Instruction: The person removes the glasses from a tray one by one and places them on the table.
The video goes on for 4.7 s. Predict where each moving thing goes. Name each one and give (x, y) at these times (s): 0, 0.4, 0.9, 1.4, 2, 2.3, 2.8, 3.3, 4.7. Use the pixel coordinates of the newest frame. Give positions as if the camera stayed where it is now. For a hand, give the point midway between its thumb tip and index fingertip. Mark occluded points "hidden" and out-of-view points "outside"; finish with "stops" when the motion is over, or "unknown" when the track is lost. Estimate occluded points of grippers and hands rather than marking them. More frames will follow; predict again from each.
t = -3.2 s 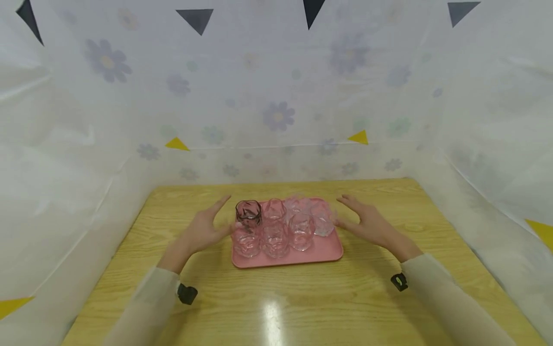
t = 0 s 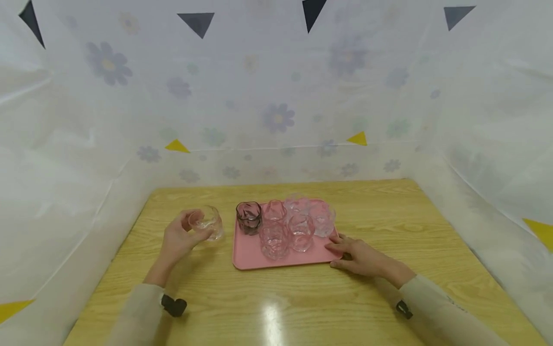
pink-tinted glass: (206, 224) (185, 217) (170, 217) (162, 218) stops
left hand: (209, 221) (187, 214) (171, 210) (163, 213) (161, 214) (160, 213) (161, 199) (194, 199) (248, 215)

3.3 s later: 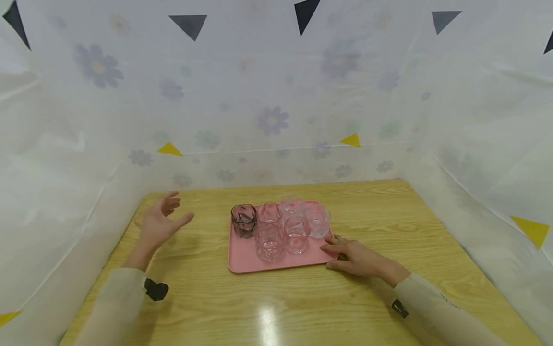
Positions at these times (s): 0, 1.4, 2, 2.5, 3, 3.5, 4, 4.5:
dark smoky glass: (245, 221) (244, 220) (242, 220) (242, 220) (231, 214) (206, 217) (188, 220) (181, 220)
left hand: (188, 203) (243, 218) (246, 216) (246, 216) (235, 209) (210, 211) (190, 213) (182, 214)

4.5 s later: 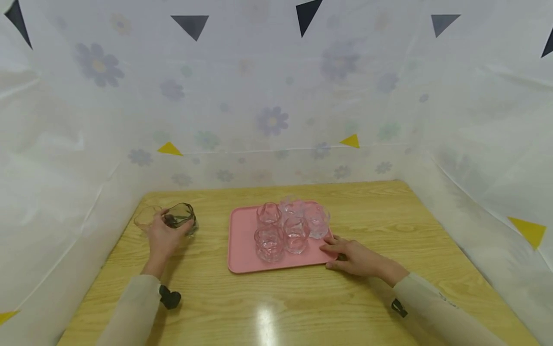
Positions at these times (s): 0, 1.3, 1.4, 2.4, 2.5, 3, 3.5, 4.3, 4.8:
pink-tinted glass: (270, 244) (270, 244) (270, 244) (270, 244) (270, 244) (270, 244) (270, 243) (264, 244) (239, 233)
left hand: (182, 214) (177, 213) (177, 213) (219, 212) (227, 213) (258, 231) (272, 239) (268, 240) (242, 226)

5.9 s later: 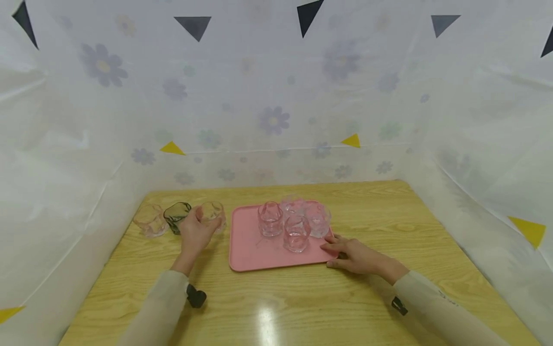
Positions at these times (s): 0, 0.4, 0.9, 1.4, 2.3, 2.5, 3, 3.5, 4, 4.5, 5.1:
pink-tinted glass: (270, 219) (270, 219) (270, 219) (270, 219) (270, 219) (270, 219) (270, 218) (270, 218) (268, 218) (250, 215) (214, 223)
left hand: (214, 211) (212, 211) (212, 211) (211, 206) (264, 213) (270, 215) (274, 214) (275, 215) (273, 214) (255, 211) (221, 221)

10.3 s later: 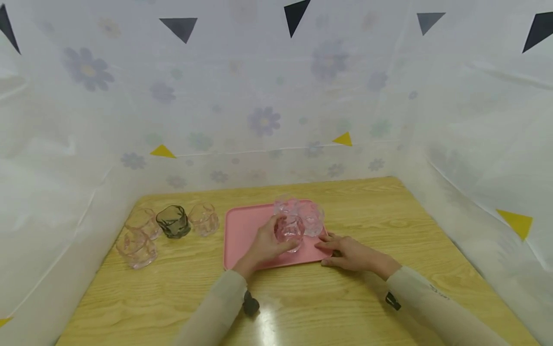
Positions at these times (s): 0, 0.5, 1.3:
clear faceted glass: (289, 234) (290, 234) (256, 229)
left hand: (295, 228) (295, 230) (264, 225)

